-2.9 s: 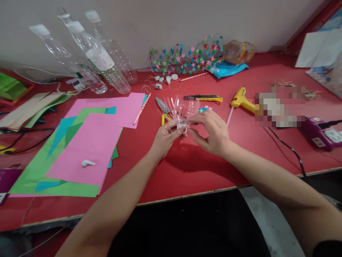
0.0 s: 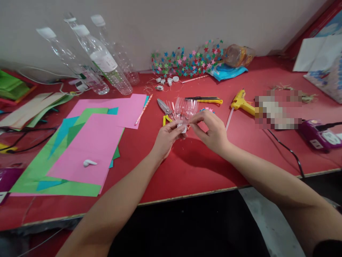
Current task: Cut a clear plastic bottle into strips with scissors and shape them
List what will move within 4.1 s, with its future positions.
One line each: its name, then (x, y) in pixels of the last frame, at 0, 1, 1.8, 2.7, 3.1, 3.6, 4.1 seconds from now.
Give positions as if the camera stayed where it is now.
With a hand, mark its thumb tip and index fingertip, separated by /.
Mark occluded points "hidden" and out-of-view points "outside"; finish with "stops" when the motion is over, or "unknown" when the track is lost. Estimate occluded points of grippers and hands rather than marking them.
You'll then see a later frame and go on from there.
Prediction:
right hand: (194, 123)/(192, 126) (199, 118)/(198, 106) (196, 118)/(198, 112) (193, 123)/(194, 122) (192, 126)/(192, 130) (189, 130)/(189, 134) (191, 125)/(189, 126)

